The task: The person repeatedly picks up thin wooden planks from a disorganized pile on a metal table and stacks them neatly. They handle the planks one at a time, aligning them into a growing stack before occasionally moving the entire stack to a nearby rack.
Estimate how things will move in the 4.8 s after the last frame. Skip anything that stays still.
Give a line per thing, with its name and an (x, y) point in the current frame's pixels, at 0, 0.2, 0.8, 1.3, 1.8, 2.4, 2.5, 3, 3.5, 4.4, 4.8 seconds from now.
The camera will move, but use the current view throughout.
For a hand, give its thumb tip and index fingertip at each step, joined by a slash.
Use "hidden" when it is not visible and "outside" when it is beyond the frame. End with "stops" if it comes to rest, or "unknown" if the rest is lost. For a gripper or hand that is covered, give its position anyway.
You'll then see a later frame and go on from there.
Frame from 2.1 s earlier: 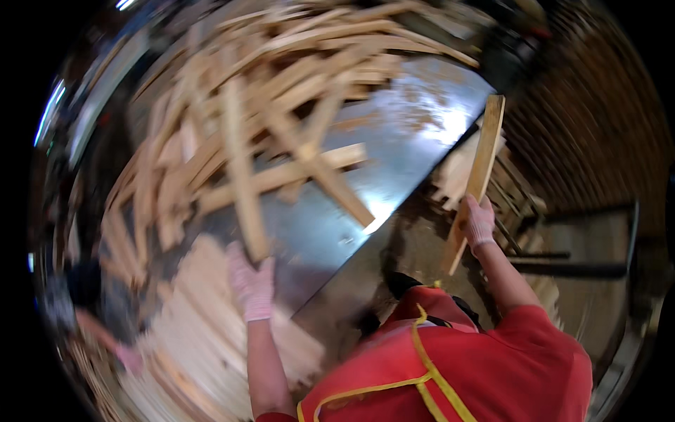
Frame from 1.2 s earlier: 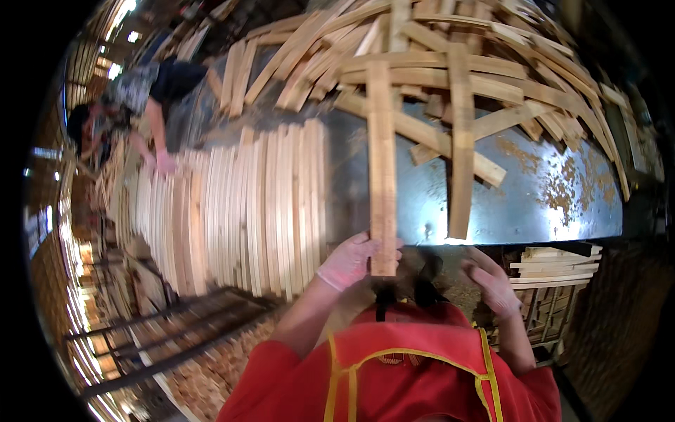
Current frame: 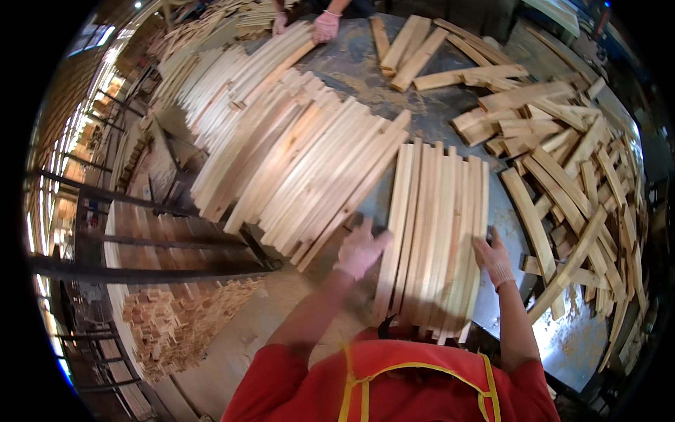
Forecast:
large bundle of wooden planks: (435, 237) (441, 233) (517, 140) (400, 233) (395, 229) (408, 227) (405, 222) (401, 229) (340, 252) (122, 334) (124, 350)
left hand: (393, 239)/(371, 226) (423, 225)/(389, 207) (433, 202)/(392, 137) (349, 217)/(359, 202) (301, 261)/(287, 243) (327, 280)/(325, 280) (330, 260)/(318, 254) (348, 268)/(338, 233) (278, 334)/(255, 281) (159, 402)/(140, 390) (154, 410)/(140, 398)
right hand: (476, 241)/(487, 229) (470, 236)/(481, 229) (546, 223)/(560, 198) (446, 275)/(453, 256) (427, 265)/(436, 236) (470, 240)/(482, 226) (474, 238)/(482, 226) (452, 279)/(459, 270) (418, 311)/(423, 297) (142, 364)/(138, 332) (140, 369)/(135, 344)

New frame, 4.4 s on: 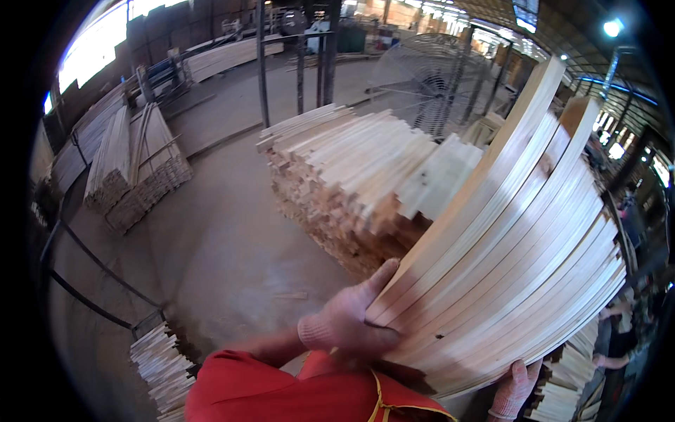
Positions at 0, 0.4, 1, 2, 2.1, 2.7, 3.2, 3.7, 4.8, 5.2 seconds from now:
large bundle of wooden planks: (506, 258) (437, 202) (456, 196) (396, 169) stops
small bunch of wooden planks: hidden hidden hidden (333, 126) (328, 133) (306, 124) (302, 124) (329, 139) hidden hidden
left hand: (393, 336)/(393, 258) (316, 263)/(310, 189) (338, 167)/(355, 132) (331, 133)/(337, 132) (325, 136)/(330, 140) (297, 126)/(301, 127) (291, 130)/(300, 129) (322, 147)/(324, 141) (308, 127)/(300, 129) (314, 127)/(308, 121)
right hand: (523, 364)/(536, 338) (471, 306)/(492, 287) (479, 254)/(503, 254) (409, 167)/(426, 151) (406, 169)/(423, 151) (305, 128)/(308, 124) (304, 142)/(314, 144) (318, 131)/(323, 130) (324, 186)/(341, 181) (331, 174)/(344, 162)

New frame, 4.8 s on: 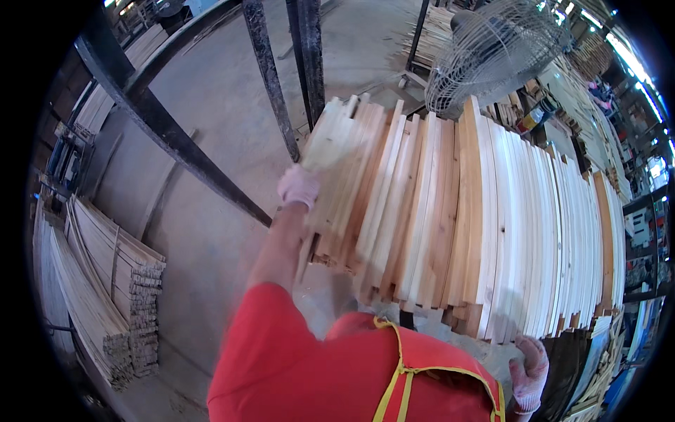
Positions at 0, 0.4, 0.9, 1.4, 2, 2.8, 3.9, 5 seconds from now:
wooden plank: hidden hidden (374, 183) (314, 147) (317, 143) hidden hidden hidden
left hand: (317, 167)/(298, 171) (338, 173)/(315, 160) (374, 184)/(364, 179) (313, 160)/(296, 139) (339, 120)/(319, 97) (420, 206)/(424, 180) (544, 403)/(549, 402) (599, 312)/(608, 294)
right hand: (512, 364)/(520, 342) (519, 352)/(526, 328) (505, 372)/(517, 351) (500, 367)/(510, 346) (507, 373)/(528, 346) (491, 384)/(503, 371) unknown

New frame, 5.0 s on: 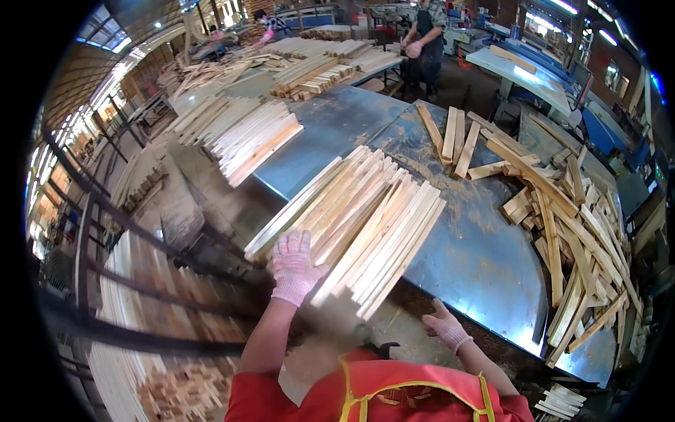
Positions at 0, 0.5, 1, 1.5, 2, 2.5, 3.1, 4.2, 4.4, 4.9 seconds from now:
bundle of wooden planks: (353, 227) (339, 199) (315, 174) (303, 165) stops
wooden plank: hidden hidden (532, 231) (532, 231) (503, 221) (360, 181) (349, 167) hidden hidden hidden
wooden plank: hidden hidden hidden (586, 194) (586, 194) (586, 194) (492, 161) (433, 160) (406, 158) hidden
small bunch of wooden planks: (454, 137) (454, 137) (454, 137) (454, 137) (454, 137) (454, 137) (454, 137) (434, 199) (426, 202) (348, 196)
wooden plank: hidden hidden hidden hidden hidden hidden hidden (446, 198) (438, 197) (424, 187)
left hand: (327, 268)/(304, 233) (321, 248)/(305, 214) (276, 205)/(269, 180) (277, 164)/(277, 141) (372, 215)/(373, 194) (335, 212)/(334, 193) (413, 186)/(418, 167) (408, 219)/(395, 205) (372, 220)/(364, 203) (344, 228)/(339, 201)
right hand: (424, 319)/(435, 302) (389, 276)/(391, 281) (336, 244)/(341, 247) (339, 197)/(349, 197) (466, 234)/(487, 242) (437, 234)/(451, 232) (489, 169)/(494, 165) (422, 213)/(430, 215) (413, 213)/(427, 212) (364, 206)/(377, 192)

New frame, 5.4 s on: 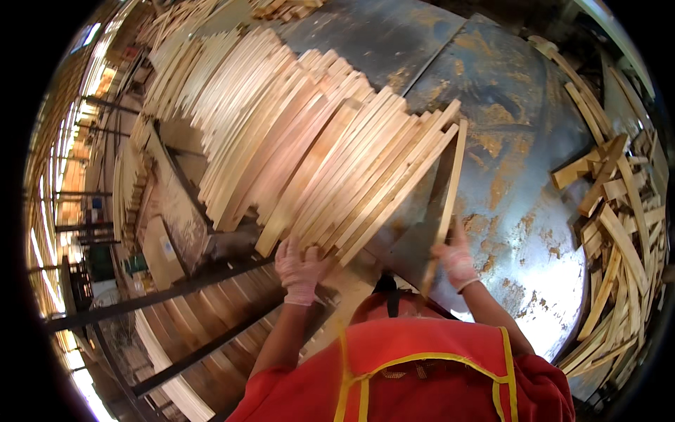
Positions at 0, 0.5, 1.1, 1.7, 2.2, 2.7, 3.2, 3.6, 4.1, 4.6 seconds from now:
wooden plank: (448, 206) (407, 207) (409, 198) (409, 206) (409, 206) (409, 206) (409, 206) (409, 206) hidden hidden
wooden plank: hidden hidden hidden hidden hidden (591, 273) (591, 273) (591, 273) (591, 273) (583, 255)
left hand: (315, 249)/(297, 236) (326, 260)/(335, 259) (351, 214)/(355, 199) (297, 200)/(287, 179) (312, 199)/(293, 171) (269, 175)/(263, 168) (254, 179)/(230, 146) (299, 205)/(275, 156) (330, 214)/(311, 177) (391, 206)/(379, 174)
right hand: (435, 244)/(453, 215) (430, 230)/(435, 214) (414, 195)/(428, 175) (429, 222)/(442, 197) (431, 218)/(438, 196) (430, 234)/(430, 211) (414, 231)/(418, 206) (350, 217)/(357, 196) (432, 215)/(436, 194) (597, 224)/(621, 216)

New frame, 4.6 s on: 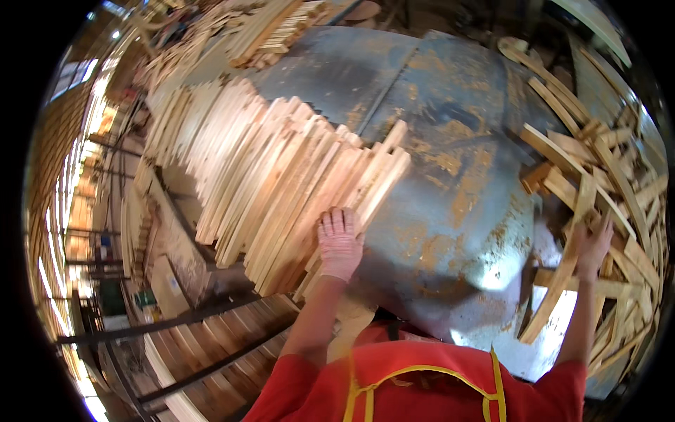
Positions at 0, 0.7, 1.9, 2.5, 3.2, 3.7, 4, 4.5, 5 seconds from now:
wooden plank: (566, 258) (358, 235) (364, 236) hidden hidden hidden hidden hidden hidden
wooden plank: (585, 285) (585, 285) (455, 263) (384, 238) (384, 238) (386, 225) (376, 209) hidden hidden
wooden plank: hidden hidden (567, 239) (367, 267) (403, 260) (403, 261) (384, 233) (407, 248) (407, 248)
wooden plank: hidden hidden (584, 195) (584, 195) (584, 195) (584, 195) (584, 195) (575, 208) (497, 204)
wooden plank: hidden hidden hidden hidden hidden hidden (628, 248) (628, 248) (608, 243)
left hand: (361, 235)/(344, 207) (367, 275)/(357, 244) (437, 297)/(430, 277) (300, 290)/(304, 290) (321, 264)/(312, 235) (344, 293)/(356, 273) (348, 293)/(343, 265) (436, 309)/(447, 277) (455, 262)/(450, 235)
right hand: (584, 221)/(608, 207) (374, 237)/(391, 230) (558, 223)/(564, 206) (394, 237)/(400, 229) (414, 244)/(418, 243) (414, 242)/(418, 241) (373, 242)/(384, 221) (568, 235)/(576, 219) (590, 265)/(606, 255)

